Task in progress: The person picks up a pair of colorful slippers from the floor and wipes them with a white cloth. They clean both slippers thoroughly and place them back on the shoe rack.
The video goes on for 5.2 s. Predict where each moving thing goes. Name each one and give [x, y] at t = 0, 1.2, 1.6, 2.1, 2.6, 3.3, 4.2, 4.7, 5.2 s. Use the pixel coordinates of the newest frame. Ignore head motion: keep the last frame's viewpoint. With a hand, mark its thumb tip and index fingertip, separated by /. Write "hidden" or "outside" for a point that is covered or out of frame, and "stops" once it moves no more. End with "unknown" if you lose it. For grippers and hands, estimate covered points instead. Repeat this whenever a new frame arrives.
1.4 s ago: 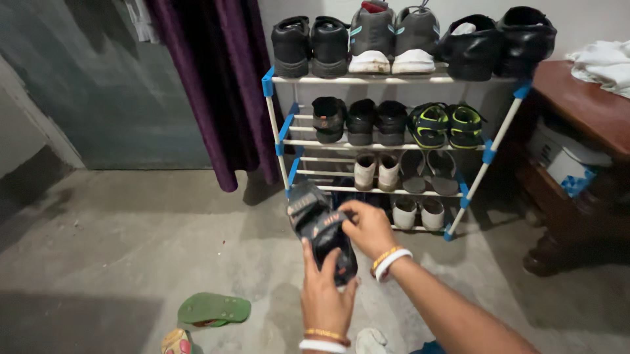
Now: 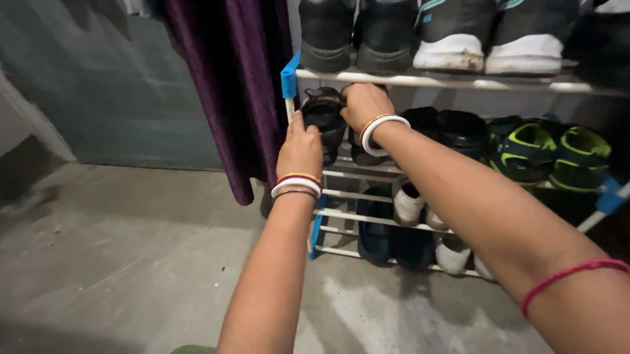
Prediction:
black strap sandal: [323, 123] [319, 129] [319, 125] [321, 123] [323, 140] [323, 140] hidden hidden hidden
black strap sandal: [364, 143] [356, 135] [361, 130] [362, 128] [366, 150] [366, 150] hidden hidden hidden
colorful flip-flop with green strap: [194, 350] [194, 350] [194, 350] [194, 350] [194, 350] [194, 350] [194, 350] [194, 350] [212, 335]
left hand: [312, 133]/[311, 133] [313, 141]/[313, 139] [318, 141]/[317, 135] [325, 156]/[325, 118] [351, 235]/[334, 169] outside outside outside outside
right hand: [345, 113]/[346, 104] [356, 144]/[364, 135] [352, 149]/[358, 135] [356, 157]/[367, 122] [375, 214]/[392, 159] outside/[308, 310] outside outside outside/[219, 315]

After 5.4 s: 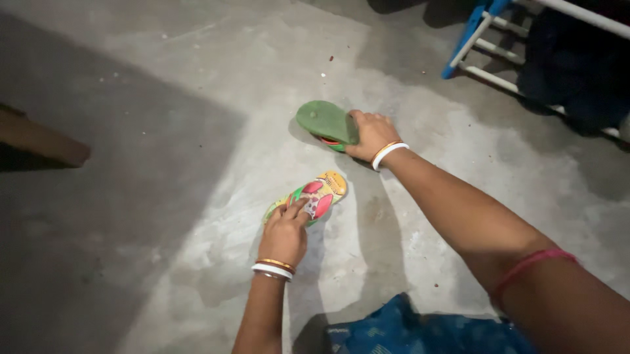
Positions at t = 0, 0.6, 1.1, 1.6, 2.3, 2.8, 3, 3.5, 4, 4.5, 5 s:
colorful flip-flop with green strap: [307, 200] [340, 196] [408, 218] [453, 233] [539, 287] [542, 283] [555, 288] [533, 286] [599, 352] outside [619, 318]
colorful flip-flop with green strap: [337, 128] [414, 231] [416, 275] [426, 275] [498, 268] [501, 285] stops
white wiping cloth: [504, 284] [504, 284] [504, 284] [504, 284] [504, 284] [521, 320] [547, 309] [558, 312] [629, 318] outside outside
left hand: [299, 227]/[308, 217] [325, 215]/[334, 208] [385, 225]/[397, 215] [418, 281]/[403, 271] [493, 256]/[492, 240] [529, 289]/[515, 265] [541, 288]/[535, 260] [533, 270]/[510, 252] [577, 319]/[563, 299] [598, 320]/[584, 305] [573, 298]/[562, 279]
right hand: [348, 148]/[354, 114] [436, 221]/[421, 232] [402, 243]/[401, 228] [437, 240]/[447, 241] [521, 336]/[510, 318] [546, 345]/[541, 328] [575, 326]/[576, 312] [589, 332]/[596, 319] outside outside outside

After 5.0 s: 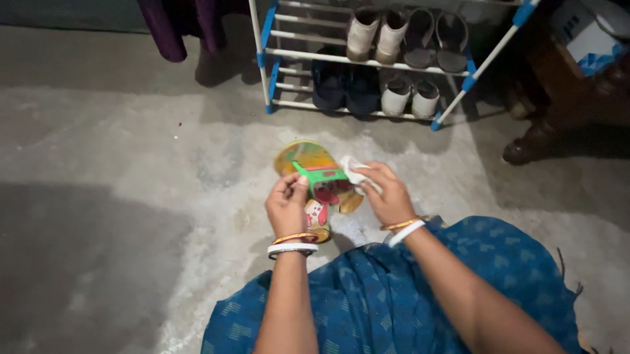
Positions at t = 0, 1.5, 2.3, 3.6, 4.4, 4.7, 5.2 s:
colorful flip-flop with green strap: [319, 177] [325, 193] [314, 182] [311, 179] [308, 182] [315, 198] [328, 199]
white wiping cloth: [353, 170] [348, 174] [324, 177] [333, 192] [345, 196] [342, 163] [367, 184]
left hand: [302, 179]/[301, 175] [311, 190]/[311, 186] [299, 180]/[314, 184] [307, 188]/[300, 176] [300, 179]/[290, 174] [314, 188]/[300, 180] [331, 189]/[319, 179]
right hand: [362, 181]/[355, 164] [362, 194]/[353, 171] [335, 196]/[322, 174] [340, 206]/[324, 189] [359, 210]/[343, 197] [356, 183]/[341, 168] [375, 198]/[358, 188]

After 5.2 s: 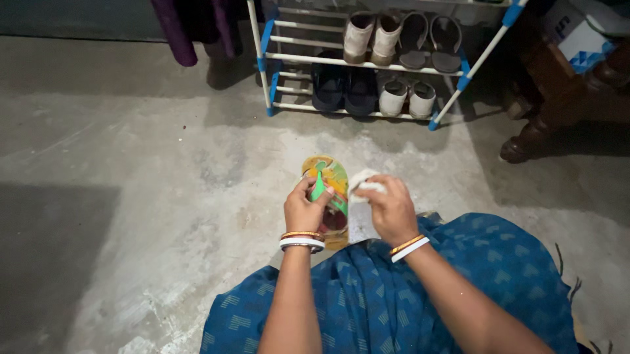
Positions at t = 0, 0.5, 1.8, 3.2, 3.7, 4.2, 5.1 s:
colorful flip-flop with green strap: [328, 200] [346, 185] [310, 186] [312, 186] [309, 183] [303, 183] [320, 184]
white wiping cloth: [364, 185] [381, 160] [343, 184] [320, 174] [325, 173] [357, 174] [371, 187]
left hand: [330, 191]/[318, 181] [325, 183]/[297, 171] [308, 183]/[284, 174] [320, 184]/[294, 165] [316, 186]/[286, 170] [305, 182]/[275, 169] [302, 176]/[312, 182]
right hand: [373, 199]/[356, 189] [375, 168]/[377, 148] [362, 204]/[340, 193] [343, 192]/[319, 174] [344, 193]/[326, 174] [370, 195]/[356, 181] [357, 192]/[361, 173]

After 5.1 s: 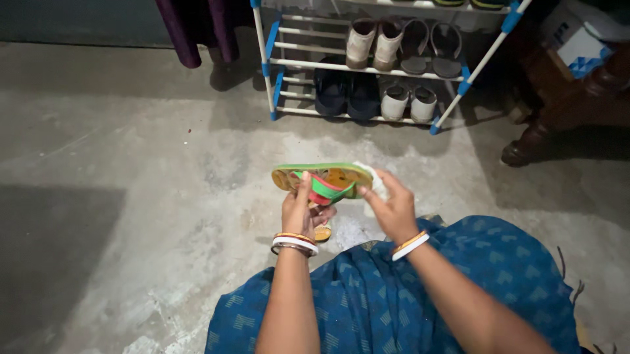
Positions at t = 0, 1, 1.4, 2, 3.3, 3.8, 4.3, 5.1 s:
colorful flip-flop with green strap: [323, 182] [325, 190] [332, 198] [316, 182] [320, 189] [303, 179] [307, 182] [301, 187]
white wiping cloth: [373, 185] [370, 172] [337, 160] [323, 178] [355, 172] [332, 205] [327, 187] [337, 208]
left hand: [305, 174]/[315, 181] [323, 184]/[322, 180] [328, 188]/[327, 184] [306, 180]/[316, 176] [292, 174]/[312, 176] [265, 169]/[288, 167] [299, 172]/[305, 169] [298, 179]/[292, 172]
right hand: [360, 190]/[364, 172] [359, 178]/[362, 160] [349, 181]/[334, 162] [335, 196]/[320, 178] [361, 195]/[355, 172] [350, 214]/[330, 203] [331, 211]/[318, 193] [356, 221]/[335, 213]

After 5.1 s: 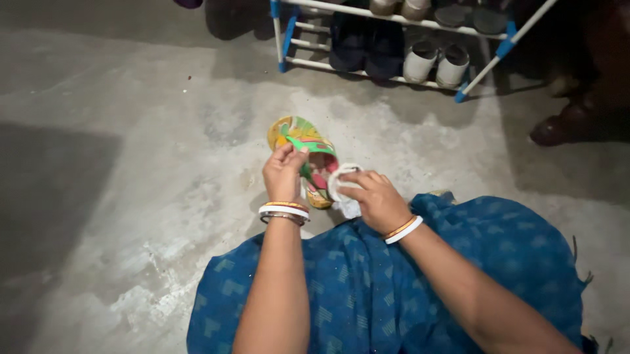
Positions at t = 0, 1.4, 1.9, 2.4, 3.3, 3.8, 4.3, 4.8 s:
colorful flip-flop with green strap: [306, 157] [351, 183] [355, 189] [341, 198] [347, 167] [351, 180] [353, 177] [343, 174]
white wiping cloth: [344, 183] [388, 146] [373, 158] [366, 167] [376, 182] [376, 159] [373, 148] [386, 145]
left hand: [303, 149]/[297, 141] [355, 182]/[349, 172] [361, 195]/[359, 183] [357, 199]/[361, 192] [349, 175]/[345, 160] [355, 181]/[350, 165] [359, 181]/[351, 167] [346, 177]/[338, 164]
right hand: [363, 198]/[341, 189] [395, 166]/[381, 150] [384, 170]/[372, 154] [380, 179]/[362, 167] [379, 179]/[370, 165] [378, 171]/[378, 145] [381, 171]/[378, 148] [395, 169]/[384, 151]

